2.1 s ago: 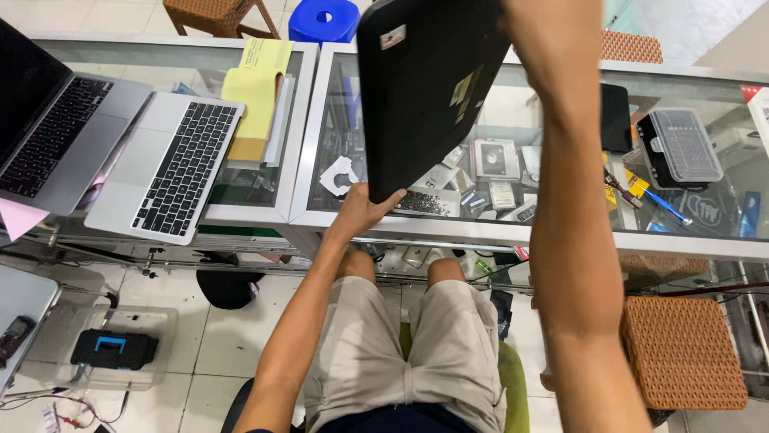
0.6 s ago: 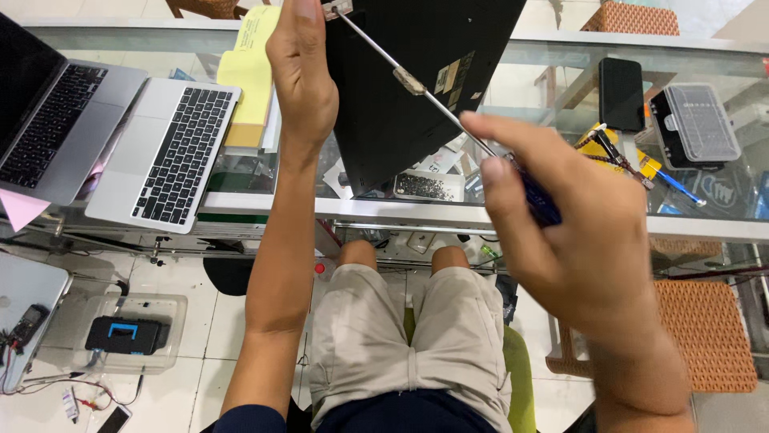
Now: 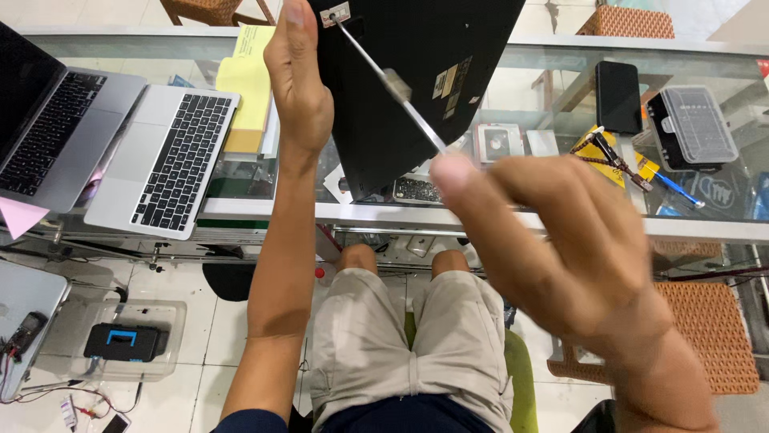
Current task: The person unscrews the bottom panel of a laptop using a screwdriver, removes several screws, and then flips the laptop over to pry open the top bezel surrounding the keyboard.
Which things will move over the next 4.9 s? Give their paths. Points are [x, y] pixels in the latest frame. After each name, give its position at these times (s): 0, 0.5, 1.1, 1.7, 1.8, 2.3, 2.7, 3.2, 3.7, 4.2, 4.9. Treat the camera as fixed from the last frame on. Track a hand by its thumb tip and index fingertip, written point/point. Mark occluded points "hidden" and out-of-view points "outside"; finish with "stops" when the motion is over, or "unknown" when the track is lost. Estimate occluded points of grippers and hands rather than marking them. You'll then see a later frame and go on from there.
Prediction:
black laptop: [402, 78] [396, 68] [407, 56] [414, 52] [411, 51] [415, 47] [412, 48] [409, 53] [413, 50] [413, 53] [419, 52]
blue-handled screwdriver: [433, 137] [447, 139] [461, 131] [465, 134] [464, 133] [462, 129] [455, 91] [453, 88] [453, 93] [453, 91] outside
left hand: [294, 17]/outside [324, 29]/outside [336, 9]/outside [334, 9]/outside [335, 11]/outside [336, 12]/outside [337, 13]/outside [334, 14]/outside [336, 10]/outside [330, 3]/outside [351, 75]/[344, 58]
right hand: [478, 195]/[451, 170] [491, 204]/[508, 143] [534, 156]/[529, 139] [539, 158]/[516, 145] [485, 172]/[532, 148] [504, 158]/[505, 132] [487, 83]/[519, 144] [458, 101]/[490, 118] [464, 104]/[492, 114] [475, 102]/[496, 124] outside

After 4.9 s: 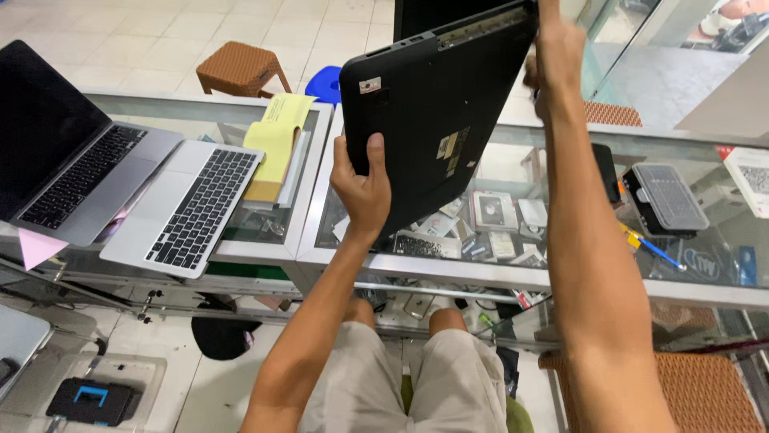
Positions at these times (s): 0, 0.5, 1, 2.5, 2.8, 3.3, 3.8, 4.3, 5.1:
black laptop: [430, 126] [449, 147] [440, 187] [423, 196] stops
blue-handled screwdriver: [536, 79] [565, 158] [524, 255] [529, 215] [532, 226] [577, 214] [504, 196] [514, 196] [582, 208]
left hand: [376, 140]/[370, 127] [479, 115]/[438, 102] [529, 149]/[497, 126] [477, 153]/[461, 152] [474, 160]/[480, 153] [478, 203]/[477, 203] [448, 197]/[456, 185] [353, 191]/[350, 183] [511, 262]/[519, 227]
right hand: outside/[556, 43] [576, 146]/[559, 166] [536, 226]/[532, 237] [515, 214]/[520, 218] [518, 216]/[521, 224] [545, 219]/[539, 220] [495, 208]/[496, 203] [520, 202]/[521, 203] [602, 234]/[591, 230]

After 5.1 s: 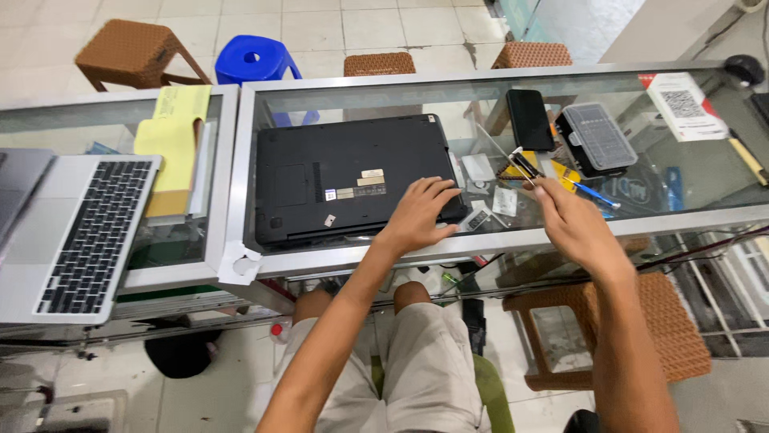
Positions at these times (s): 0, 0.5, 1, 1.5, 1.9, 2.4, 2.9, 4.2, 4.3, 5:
blue-handled screwdriver: [517, 166] [520, 180] [498, 172] [491, 179] [492, 178] [494, 163] [498, 160] [497, 175] [506, 173] [510, 159]
left hand: [456, 232]/[458, 194] [464, 218]/[460, 202] [464, 219]/[459, 205] [463, 221]/[461, 204] [452, 210]/[469, 197] [484, 178]/[495, 172] [489, 177]/[490, 171] [465, 210]/[461, 204] [465, 206]/[461, 205] [471, 181]/[475, 187]
right hand: [538, 191]/[528, 187] [535, 166]/[542, 171] [502, 169]/[507, 161] [496, 170]/[497, 170] [493, 170]/[493, 157] [484, 167]/[484, 151] [486, 169]/[487, 149] [500, 159]/[503, 156] [516, 152]/[519, 155] [504, 142]/[510, 148]

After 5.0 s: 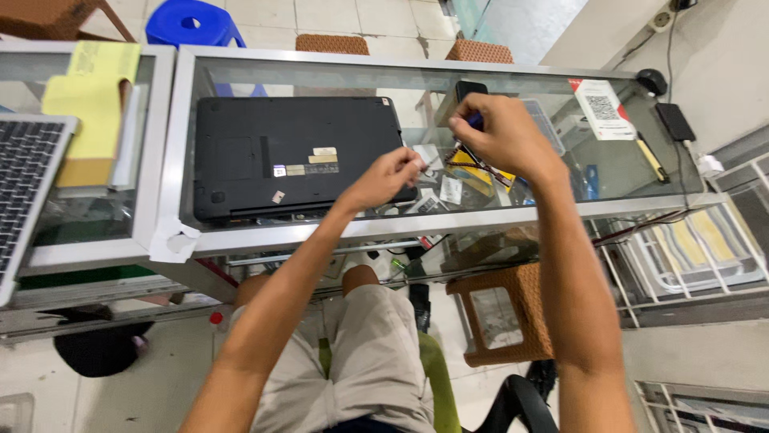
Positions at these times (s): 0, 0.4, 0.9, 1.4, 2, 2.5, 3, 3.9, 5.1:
blue-handled screwdriver: [457, 140] [405, 124] [373, 136] [370, 139] [361, 144] [355, 154] [351, 156] [355, 156] [355, 148]
left hand: [421, 163]/[424, 169] [380, 164]/[391, 158] [364, 166]/[368, 159] [364, 167]/[366, 159] [356, 169]/[363, 165] [351, 157]/[364, 152] [366, 166]/[346, 155] [342, 191]/[344, 188] [348, 188]/[346, 189]
right hand: [452, 122]/[457, 130] [388, 118]/[402, 121] [365, 123]/[372, 124] [365, 130]/[371, 125] [350, 134]/[383, 142] [334, 131]/[358, 131] [346, 129]/[368, 136] [356, 145]/[350, 138] [366, 146]/[349, 123]

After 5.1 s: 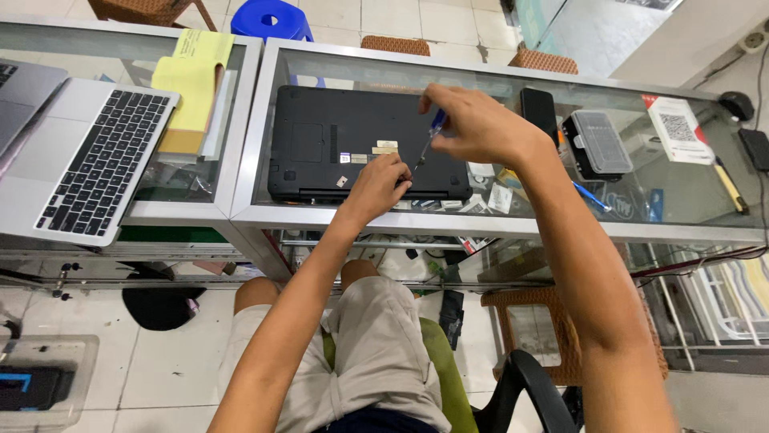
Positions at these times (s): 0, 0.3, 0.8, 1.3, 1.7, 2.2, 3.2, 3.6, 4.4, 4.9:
blue-handled screwdriver: [429, 141] [437, 144] [453, 138] [329, 131] [264, 137] [261, 134] [254, 130] [255, 132] [258, 140] [267, 146]
left hand: [410, 182]/[407, 183] [410, 182]/[407, 183] [408, 163]/[411, 167] [288, 148]/[302, 142] [254, 180]/[275, 167] [269, 175]/[275, 166] [263, 150]/[255, 141] [258, 148]/[260, 145] [267, 191]/[270, 177] [271, 188]/[270, 186]
right hand: [440, 140]/[426, 117] [444, 125]/[438, 118] [463, 120]/[458, 121] [329, 109]/[337, 108] [257, 115]/[264, 114] [255, 116]/[269, 110] [223, 130]/[255, 106] [247, 141]/[234, 118] [259, 122]/[250, 116] [252, 116]/[266, 118]

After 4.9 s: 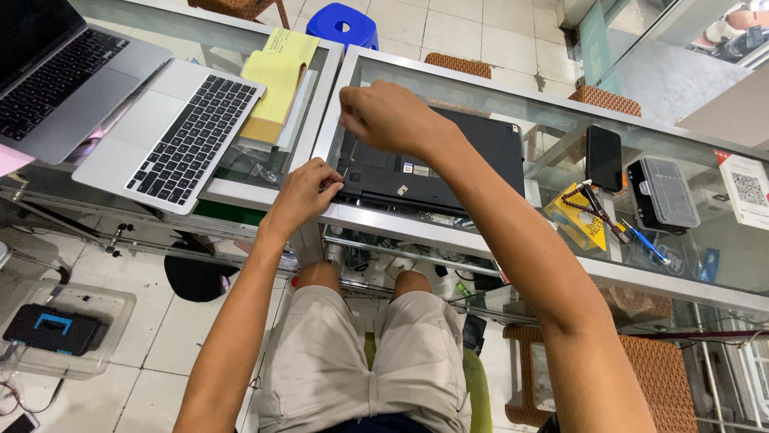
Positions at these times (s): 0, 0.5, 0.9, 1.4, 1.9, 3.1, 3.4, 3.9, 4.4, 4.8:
blue-handled screwdriver: [353, 147] [392, 134] [391, 75] [374, 64] [374, 63] [372, 67] [367, 58] [369, 69] [375, 71] [386, 75]
left hand: [340, 186]/[340, 184] [354, 150]/[355, 150] [376, 107]/[383, 95] [367, 93]/[370, 88] [367, 94]/[372, 89] [380, 74]/[362, 81] [367, 77]/[373, 69] [371, 76]/[367, 77] [358, 125]/[357, 124] [359, 124]/[354, 129]
right hand: [346, 118]/[358, 121] [400, 113]/[405, 116] [385, 64]/[395, 60] [367, 51]/[377, 49] [368, 53]/[374, 50] [335, 43]/[377, 43] [361, 68]/[355, 52] [347, 42]/[378, 55] [358, 51]/[382, 58] [387, 60]/[391, 64]

